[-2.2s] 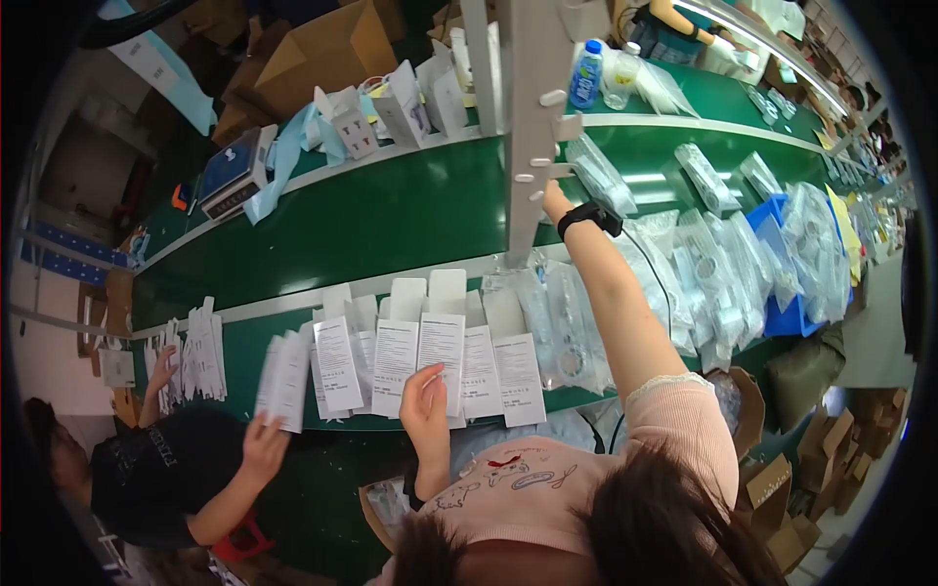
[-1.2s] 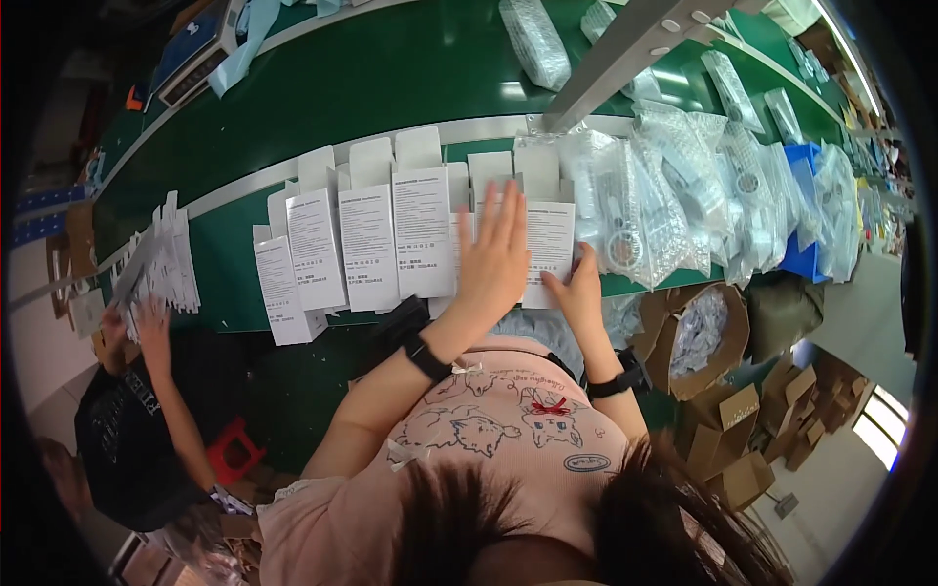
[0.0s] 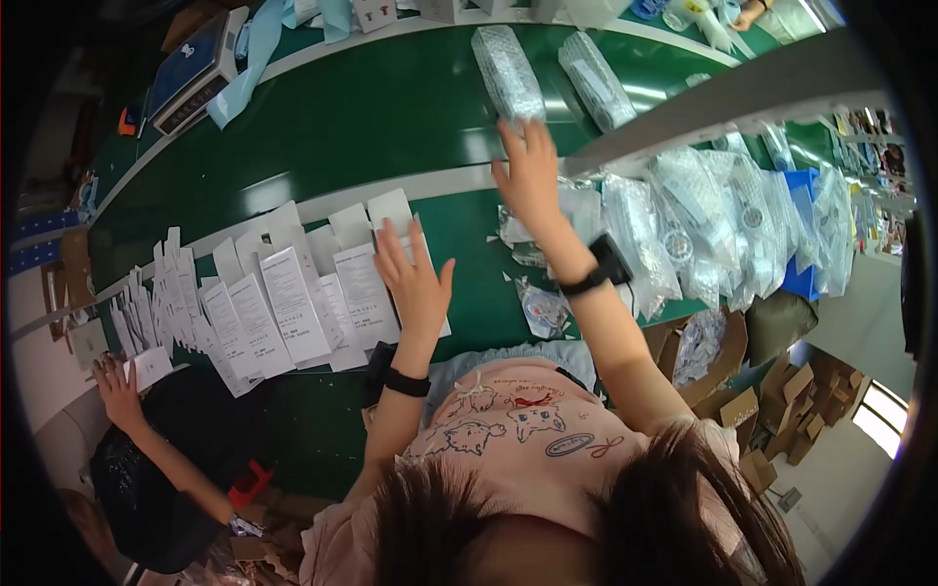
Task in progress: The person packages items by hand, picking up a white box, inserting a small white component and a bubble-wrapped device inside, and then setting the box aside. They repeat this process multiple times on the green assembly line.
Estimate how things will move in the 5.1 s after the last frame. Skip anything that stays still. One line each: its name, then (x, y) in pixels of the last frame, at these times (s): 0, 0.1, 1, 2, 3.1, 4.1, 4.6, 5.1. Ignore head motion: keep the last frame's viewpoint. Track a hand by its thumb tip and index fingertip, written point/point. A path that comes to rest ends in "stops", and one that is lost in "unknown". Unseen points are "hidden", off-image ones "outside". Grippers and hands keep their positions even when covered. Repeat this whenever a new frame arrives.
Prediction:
white product box: (418, 278) (423, 291) (462, 270) (443, 238) (439, 233) (276, 26) stops
white product box: (363, 290) (363, 290) (363, 290) (363, 290) (363, 290) (363, 290) (369, 286) (404, 237)
bubble-wrapped device: (507, 73) (497, 61) (509, 195) (444, 260) (436, 252) hidden hidden hidden
bubble-wrapped device: (595, 81) (595, 81) (595, 81) (595, 81) (595, 81) (474, 182) (481, 184) (469, 180)
small clear accessory packet: hidden hidden hidden (517, 230) (447, 262) hidden hidden hidden
left hand: (449, 262)/(417, 232) (439, 255)/(401, 231) (489, 268)/(440, 216) (451, 269)/(432, 259) (420, 239)/(410, 242) (267, 14)/(247, 18) (372, 216)/(338, 186) (424, 261)/(379, 208)
right hand: (502, 162)/(510, 123) (495, 94)/(517, 60) (547, 166)/(582, 143) (530, 236)/(526, 216) (479, 189)/(486, 156) (486, 228)/(476, 184) (385, 256)/(397, 201) (468, 195)/(472, 137)

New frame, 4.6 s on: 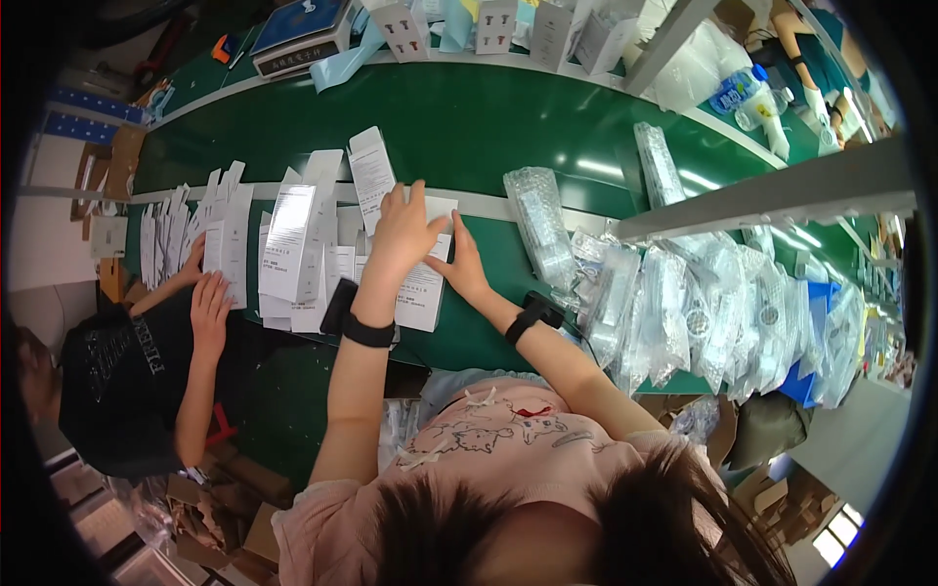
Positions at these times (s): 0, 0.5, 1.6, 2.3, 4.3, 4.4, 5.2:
white product box: (422, 278) (473, 242) (504, 268) (467, 274) (401, 43) stops
white product box: hidden (373, 294) (373, 294) (373, 294) (482, 215) (487, 215) (504, 224)
bubble-wrapped device: (539, 223) (530, 216) (519, 257) (477, 249) hidden hidden hidden
bubble-wrapped device: (658, 164) (658, 164) (658, 164) (658, 164) (518, 156) (527, 156) (542, 220)
small clear accessory packet: hidden hidden (572, 297) (522, 273) hidden hidden hidden
left hand: (441, 220)/(418, 183) (475, 272)/(451, 214) (497, 291)/(459, 264) (454, 275)/(454, 257) (460, 243)/(446, 181) (461, 241)/(451, 180) (499, 252)/(480, 203)
right hand: (435, 261)/(461, 215) (526, 228)/(546, 179) (573, 243)/(576, 219) (572, 269)/(575, 257) (514, 154)/(529, 110) (521, 159)/(537, 113) (547, 226)/(579, 187)

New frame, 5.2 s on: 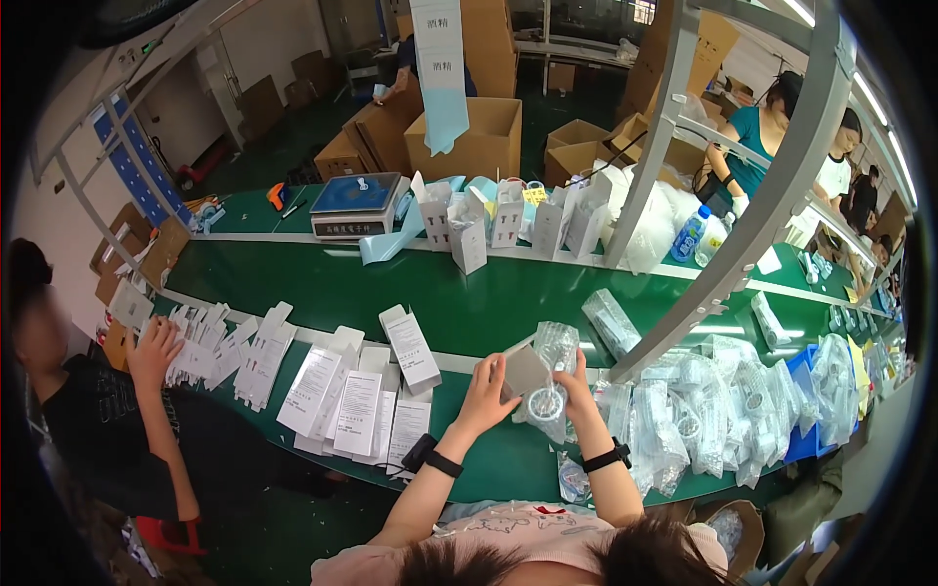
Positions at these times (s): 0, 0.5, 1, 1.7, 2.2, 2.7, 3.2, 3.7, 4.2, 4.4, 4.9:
white product box: (522, 377) (502, 372) (495, 379) (498, 396) (498, 402) (496, 392) (497, 398) (495, 406) (507, 391) (504, 394) (523, 397)
bubble-wrapped device: (550, 378) (539, 352) (499, 379) (502, 396) (505, 402) (506, 394) (508, 397) (507, 401) (516, 394) (515, 398) (525, 394)
bubble-wrapped device: (611, 322) (611, 322) (611, 322) (567, 387) (554, 456) stops
bubble-wrapped device: (769, 321) (769, 321) (769, 321) (769, 321) (769, 321) (769, 321) (769, 321) (717, 330) (698, 327) (692, 320) (727, 313)
left hand: (518, 398)/(508, 354) (517, 407)/(493, 384) (508, 405)/(476, 392) (506, 427)/(475, 411) (504, 434)/(474, 414) (492, 424)/(468, 394) (496, 426)/(467, 398) (502, 426)/(469, 402) (518, 416)/(481, 401) (522, 417)/(484, 403) (487, 436)/(440, 415)
right hand: (555, 375)/(577, 346) (540, 362)/(589, 335) (548, 383)/(546, 361) (553, 369)/(560, 342) (497, 358)/(490, 356) (624, 411)/(620, 398) (656, 370)/(659, 346) (691, 314)/(699, 311) (684, 315)/(692, 295) (685, 314)/(688, 295) (711, 314)/(727, 302)

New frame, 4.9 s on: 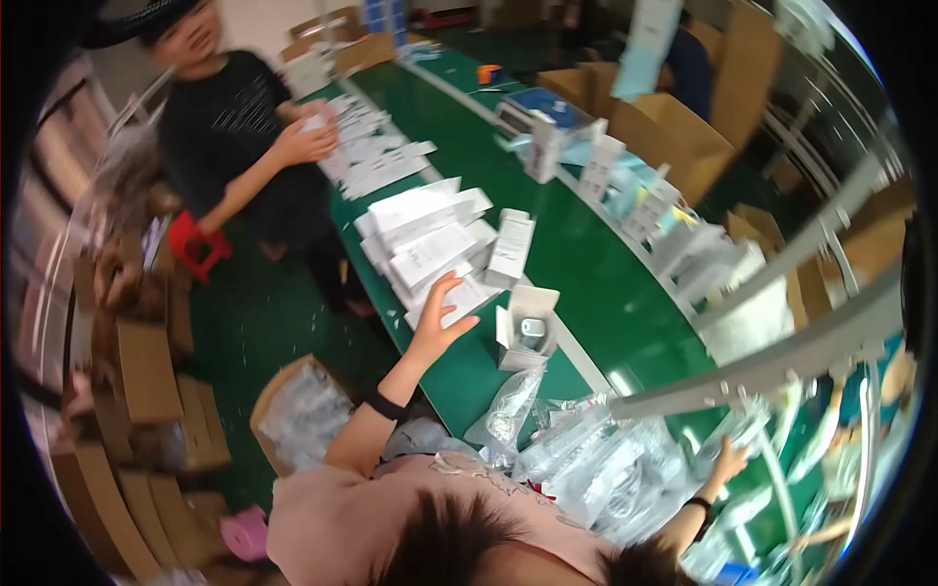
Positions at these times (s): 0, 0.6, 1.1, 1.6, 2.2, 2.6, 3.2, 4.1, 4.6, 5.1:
white product box: (528, 330) (528, 330) (519, 330) (510, 324) (514, 325) (506, 319) (511, 320) (503, 311) (492, 308) (490, 294)
bubble-wrapped device: (532, 331) (532, 331) (524, 335) (514, 334) (523, 338) (513, 336) (503, 332) (503, 325) (507, 327) (511, 330)
bubble-wrapped device: (737, 432) (661, 497) (663, 483) hidden hidden hidden hidden hidden hidden hidden
small clear accessory packet: hidden hidden hidden hidden hidden hidden hidden (567, 395) (499, 324) (504, 339)
left hand: (469, 331)/(451, 285) (492, 335)/(489, 288) (518, 362)/(506, 295) (499, 358)/(512, 311) (504, 331)/(501, 328) (497, 332)/(497, 327) (492, 321)/(504, 318) (489, 309)/(488, 308) (489, 312)/(490, 312) (502, 317)/(503, 317)
right hand: (726, 438)/(746, 443) (645, 524)/(680, 522) (644, 513)/(689, 505) (627, 435)/(636, 424) (517, 350)/(542, 335) (512, 353)/(535, 331) (513, 437)/(528, 426) (578, 396)/(581, 392) (499, 351)/(500, 335) (500, 358)/(519, 328)

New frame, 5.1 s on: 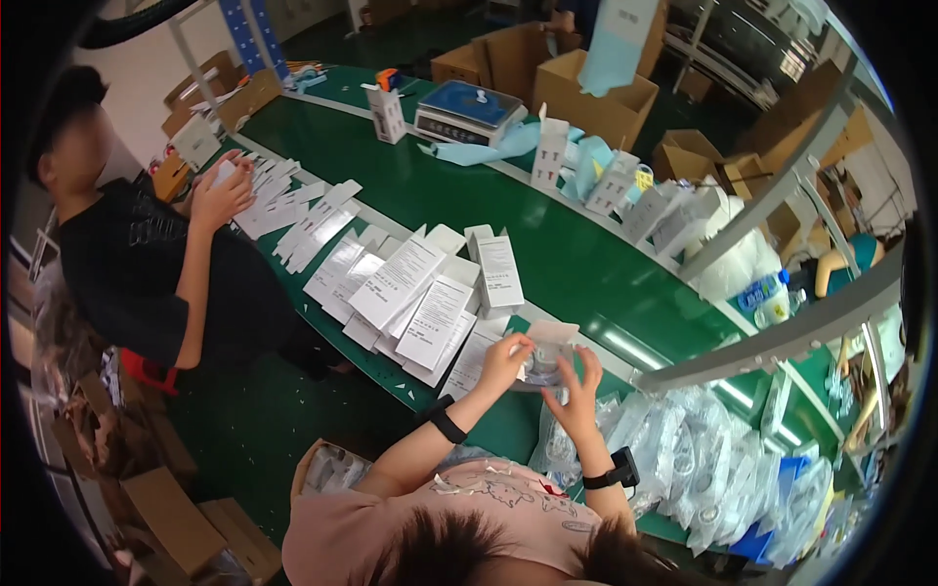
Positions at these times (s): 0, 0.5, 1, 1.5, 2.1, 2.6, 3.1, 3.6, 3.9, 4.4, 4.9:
white product box: (545, 356) (609, 317) (540, 182) stops
white product box: (498, 271) (497, 264) (519, 276) (577, 364) (571, 330) (569, 324) (545, 336) (554, 346) (552, 343) (554, 338) (567, 322)
bubble-wrapped device: (545, 360) (615, 328) hidden hidden hidden hidden hidden hidden hidden hidden hidden
bubble-wrapped device: (765, 401) (765, 401) (765, 401) (765, 401) (700, 350) (691, 359) (583, 353) (583, 351) (574, 350) (577, 334) (579, 321)
small clear accessory packet: hidden hidden hidden (613, 403) (613, 403) (608, 403) (603, 402) (598, 402) (595, 352) (553, 352) hidden
left hand: (531, 350)/(531, 348) (537, 301)/(524, 271) (534, 325)/(529, 282) (578, 390)/(571, 319) (561, 361)/(565, 318) (559, 363)/(544, 320) (538, 378)/(520, 336) (545, 347)/(535, 342) (540, 335)/(533, 328) (539, 343)/(532, 337) (487, 384)/(493, 348)
right hand: (546, 393)/(559, 361) (587, 352)/(611, 333) (582, 279)/(618, 268) (630, 426)/(627, 405) (707, 357)/(715, 363) (662, 375)/(698, 362) (599, 377)/(604, 359) (604, 411)/(603, 403) (591, 364)/(605, 350) (540, 374)/(552, 373) (556, 361)/(582, 319)

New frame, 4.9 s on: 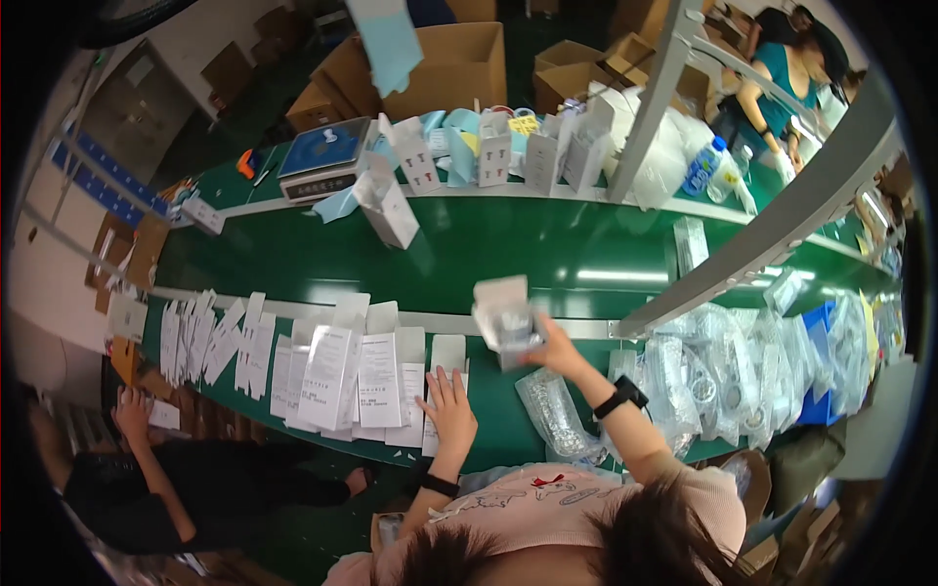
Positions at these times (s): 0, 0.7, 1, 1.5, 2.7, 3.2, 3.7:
white product box: (509, 322) (511, 226) stops
white product box: (446, 388) (490, 387) (518, 348) (521, 353) (485, 379) (494, 386) (498, 376)
bubble-wrapped device: (513, 325) (516, 218) (516, 218) (516, 218) hidden hidden hidden
bubble-wrapped device: (690, 245) (690, 245) (669, 263) (723, 354) (505, 396) (507, 407) hidden
small clear accessory packet: hidden hidden hidden hidden hidden (592, 402) (523, 378)
left hand: (472, 409)/(456, 376) (497, 397)/(468, 356) (510, 375)/(488, 330) (527, 381)/(493, 359) (503, 403)/(456, 385) (505, 404)/(482, 384) (484, 377)/(477, 376)
right hand: (522, 359)/(527, 304) (682, 331)/(681, 330) (661, 257)/(679, 232) (736, 345)/(734, 308) (555, 399)/(551, 383) (595, 394)/(593, 384) (539, 347)/(545, 344)

